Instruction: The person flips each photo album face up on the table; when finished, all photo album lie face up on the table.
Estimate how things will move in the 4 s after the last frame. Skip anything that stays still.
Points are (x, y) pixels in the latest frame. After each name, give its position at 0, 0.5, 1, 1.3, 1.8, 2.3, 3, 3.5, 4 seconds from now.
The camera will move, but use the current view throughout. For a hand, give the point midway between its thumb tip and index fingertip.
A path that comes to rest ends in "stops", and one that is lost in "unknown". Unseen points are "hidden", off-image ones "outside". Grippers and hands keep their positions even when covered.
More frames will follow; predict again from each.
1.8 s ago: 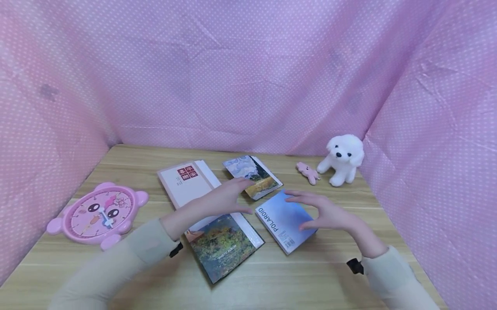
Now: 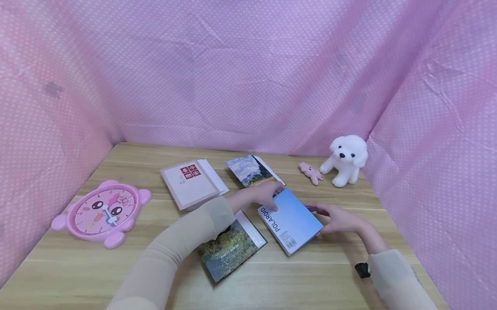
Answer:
blue Polaroid photo album: (290, 221) (290, 218) (295, 213) (298, 210) (303, 207) (303, 206) (294, 211) (288, 216) (291, 219)
left hand: (282, 200) (283, 194) (284, 189) (285, 187) (285, 186) (284, 187) (277, 192) (269, 200) (265, 209)
right hand: (309, 222) (309, 216) (312, 212) (313, 211) (315, 213) (309, 217) (300, 221) (296, 227) (294, 232)

